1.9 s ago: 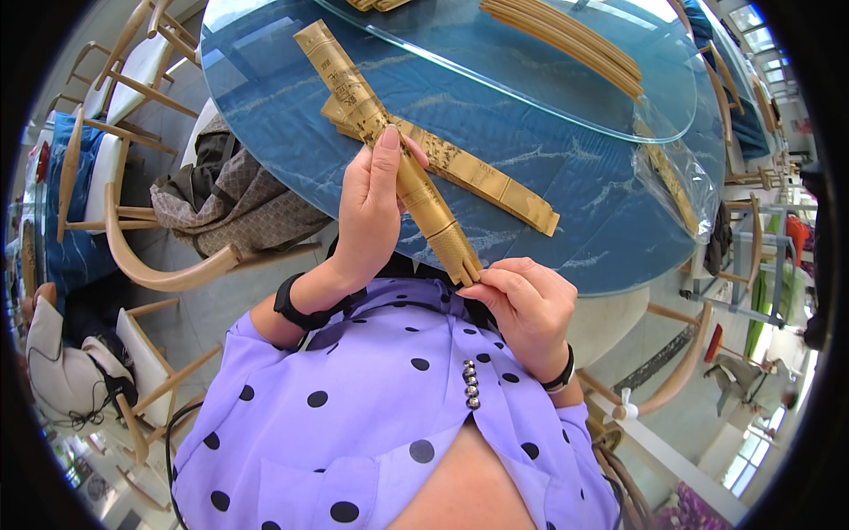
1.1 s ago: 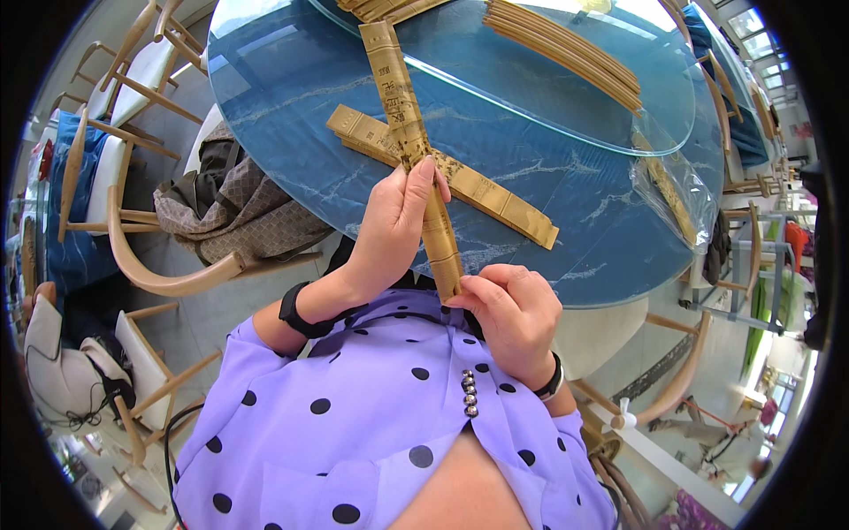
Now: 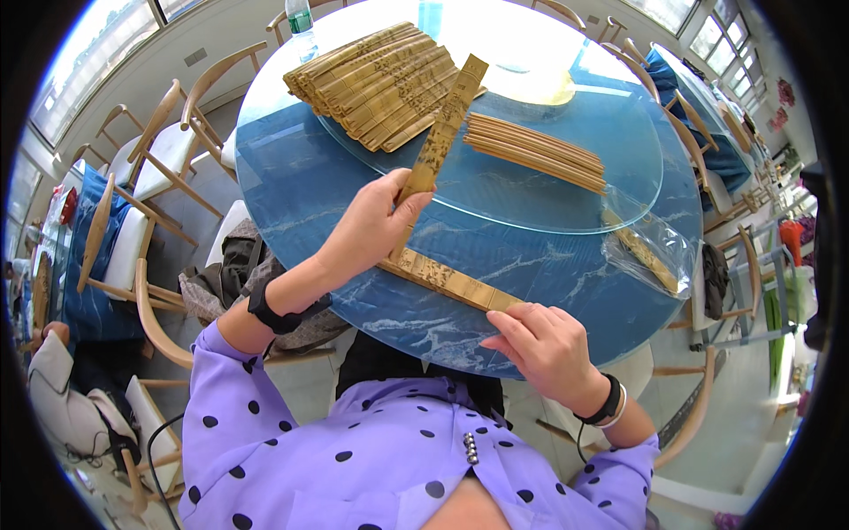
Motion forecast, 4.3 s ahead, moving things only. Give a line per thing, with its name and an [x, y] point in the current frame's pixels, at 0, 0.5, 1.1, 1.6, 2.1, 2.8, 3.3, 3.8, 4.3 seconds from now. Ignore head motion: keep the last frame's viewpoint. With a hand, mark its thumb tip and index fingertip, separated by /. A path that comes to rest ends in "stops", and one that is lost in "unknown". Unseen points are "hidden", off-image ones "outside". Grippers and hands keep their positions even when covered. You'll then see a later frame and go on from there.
gold paper sleeve with chopsticks inside: [432, 155] [333, 55] hidden hidden hidden hidden hidden hidden hidden
pair of wooden chopsticks: hidden hidden [522, 172] [520, 183] [524, 194] [514, 351] [562, 324] [545, 312] [551, 307]
left hand: [428, 195]/[424, 185] [340, 58]/[345, 47] [375, 126]/[373, 110] [430, 317]/[433, 298] [437, 288]/[441, 268] [471, 318]/[487, 307] [475, 310]/[485, 277] [478, 319]/[493, 292] [479, 314]/[492, 284]
right hand: [485, 341]/[497, 318] [556, 205]/[561, 195] [540, 179]/[546, 174] [536, 191]/[545, 185] [540, 202]/[548, 197] [497, 356]/[523, 358] [559, 331]/[568, 341] [524, 321]/[517, 316] [526, 313]/[522, 307]

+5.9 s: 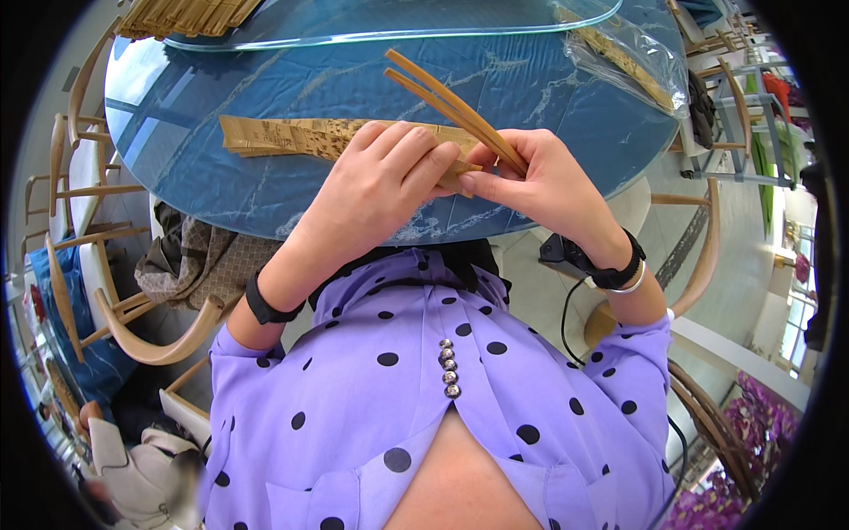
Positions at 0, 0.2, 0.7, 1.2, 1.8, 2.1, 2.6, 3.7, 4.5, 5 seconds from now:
pair of wooden chopsticks: [496, 146] [516, 155] [541, 174] [527, 194] [526, 189] [523, 185] [512, 185] [443, 210] [439, 192] [419, 196]
gold paper chopstick sleeve: [342, 136] [325, 134] [311, 135] [313, 134] [308, 133] [311, 133] [302, 149] [269, 110] [268, 103] [231, 133]
left hand: [448, 193]/[453, 149] [425, 175]/[430, 132] [415, 166]/[418, 119] [418, 168]/[425, 119] [418, 164]/[419, 121] [419, 167]/[419, 126] [425, 181]/[419, 150] [369, 164]/[386, 185] [373, 156]/[400, 167] [333, 148]/[369, 153]
right hand: [464, 183]/[463, 171] [510, 175]/[522, 175] [544, 188]/[557, 181] [528, 208]/[541, 202] [536, 196]/[542, 203] [528, 192]/[537, 198] [517, 181]/[525, 187] [450, 214]/[441, 222] [450, 200]/[437, 206] [426, 204]/[418, 201]

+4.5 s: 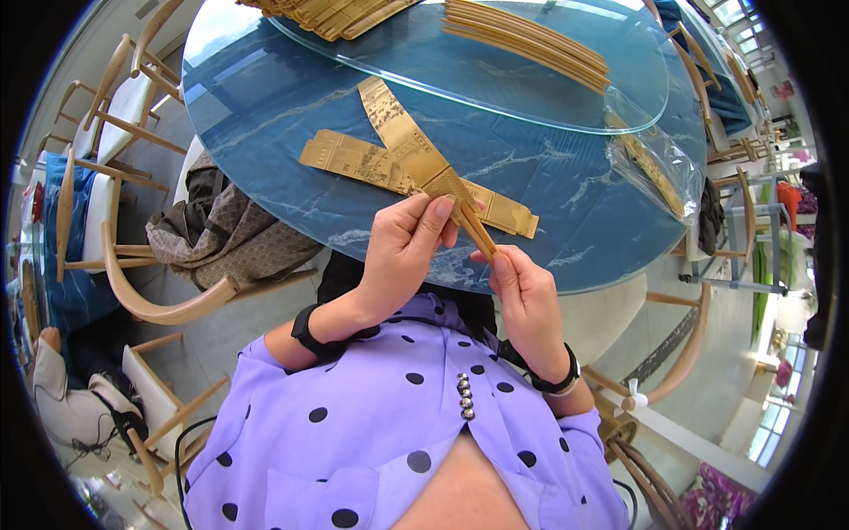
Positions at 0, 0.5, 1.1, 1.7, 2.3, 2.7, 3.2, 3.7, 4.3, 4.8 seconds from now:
pair of wooden chopsticks: [487, 246] [470, 245] [436, 210] [445, 208] [432, 196] [431, 195] [434, 209] [458, 241] [464, 254] [488, 249]
gold paper chopstick sleeve: [395, 127] [356, 136] [269, 97] [281, 95] [300, 96] [307, 106] [315, 129] [306, 140] [303, 154] [310, 157]
left hand: [451, 201]/[464, 217] [425, 184]/[446, 198] [314, 121]/[362, 136] [325, 120]/[373, 131] [358, 146]/[406, 157] [362, 150]/[406, 163] [336, 151]/[386, 157] [311, 150]/[363, 160] [306, 156]/[359, 163] [312, 158]/[365, 160]
right hand: [495, 255]/[479, 258] [476, 253]/[466, 250] [491, 294]/[514, 291] [535, 282]/[516, 278] [513, 281]/[512, 294] [514, 283]/[514, 299] [508, 282]/[510, 299] [498, 277]/[501, 293] [489, 272]/[493, 287] [515, 256]/[513, 285]

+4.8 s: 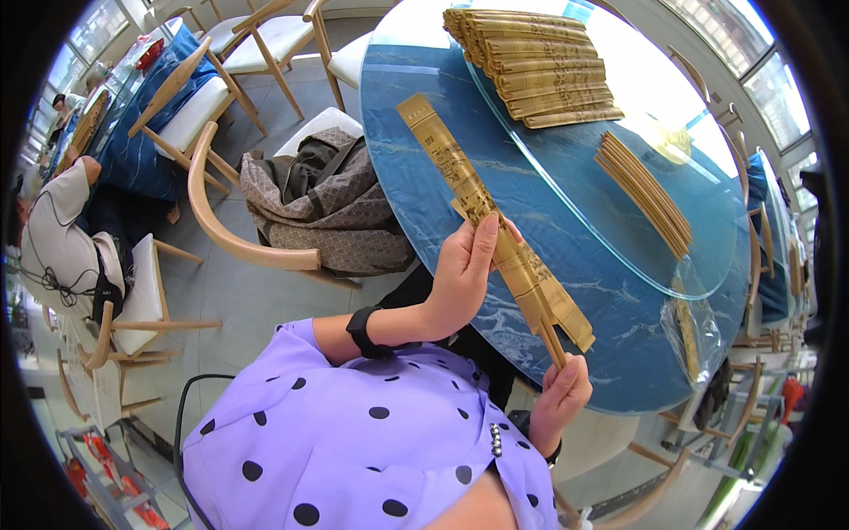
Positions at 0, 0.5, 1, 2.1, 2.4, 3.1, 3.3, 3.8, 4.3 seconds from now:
pair of wooden chopsticks: [553, 344] [569, 370] [576, 372] [541, 365] [529, 366] hidden hidden hidden hidden
gold paper chopstick sleeve: [482, 212] [541, 237] [549, 238] [540, 238] [543, 242] [548, 250] [547, 246] [545, 256] [546, 261]
left hand: [486, 214]/[516, 238] [547, 255]/[549, 285] [548, 255]/[541, 281] [552, 218]/[552, 251] [559, 230]/[552, 261] [559, 243]/[546, 275] [555, 246]/[541, 276] [553, 248]/[538, 280] [559, 240]/[544, 271]
right hand: [572, 359]/[556, 380] [584, 387]/[564, 403] [590, 384]/[570, 399] [521, 374]/[543, 370] [511, 372]/[534, 370] [509, 370]/[520, 359] [506, 369]/[516, 357] [505, 373]/[507, 360] [505, 365]/[522, 358]

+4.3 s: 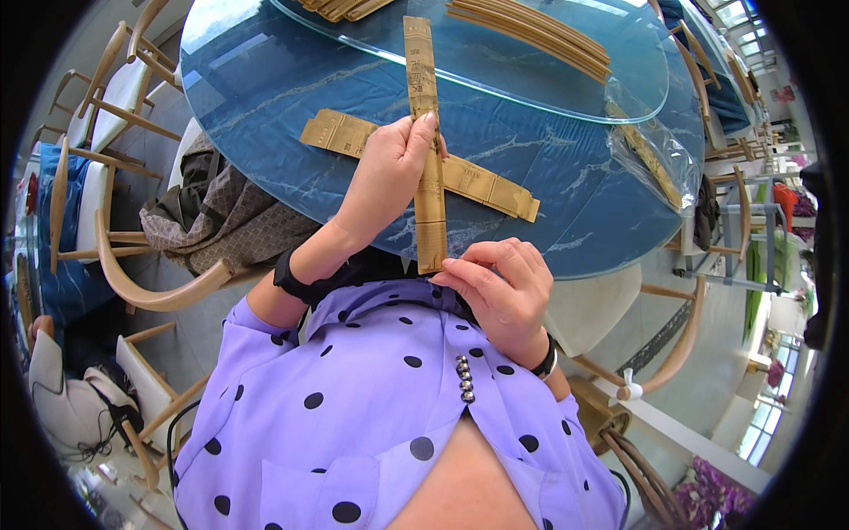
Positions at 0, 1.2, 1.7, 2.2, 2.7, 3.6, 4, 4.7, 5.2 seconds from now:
gold paper chopstick sleeve: [427, 143] outside outside hidden hidden hidden hidden hidden hidden
pair of wooden chopsticks: hidden [536, 36] [527, 38] [518, 58] [514, 61] [543, 190] [548, 189] [565, 190] [560, 200]
gold paper chopstick sleeve: hidden [429, 158] [429, 158] [429, 158] [429, 158] [440, 164] [440, 161] [447, 162] [434, 169]
left hand: [432, 112]/[438, 155] outside outside [394, 138]/[397, 120] [447, 209]/[453, 178] [469, 199]/[481, 169] [471, 199]/[486, 168] [486, 210]/[502, 160] [500, 256]/[518, 196]
right hand: [441, 279]/[452, 264] [554, 120]/[565, 116] [538, 54]/[544, 43] [529, 70]/[542, 62] [517, 67]/[530, 58] [518, 206]/[530, 187] [519, 209]/[533, 197] [530, 203]/[522, 202] [522, 231]/[508, 225]

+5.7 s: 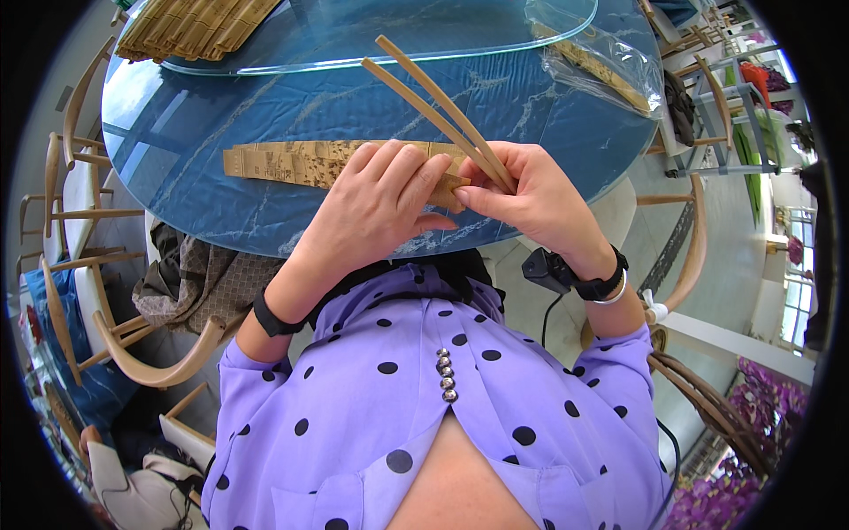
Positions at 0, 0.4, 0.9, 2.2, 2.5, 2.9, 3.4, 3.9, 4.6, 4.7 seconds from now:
pair of wooden chopsticks: [480, 156] [480, 158] [483, 154] [531, 193] [526, 198] [514, 195] [470, 223] [465, 211] stops
gold paper chopstick sleeve: [334, 167] [331, 192] [331, 189] [308, 186] [306, 181] [304, 182] [255, 169] [288, 117] [305, 110] [301, 113]
left hand: [449, 218]/[447, 161] [452, 229]/[432, 186] [452, 223]/[433, 184] [426, 192]/[404, 165] [410, 163]/[398, 165] [416, 151]/[395, 149] [348, 196]/[351, 213] [354, 155]/[402, 146] [382, 142]/[426, 148] [379, 153]/[421, 156]
right hand: [459, 195]/[449, 187] [457, 201]/[447, 196] [455, 202]/[459, 186] [524, 211]/[543, 177] [520, 213]/[535, 180] [509, 212]/[523, 182] [466, 242]/[479, 199] [462, 230]/[472, 195] [458, 219]/[470, 199] [457, 223]/[469, 200]

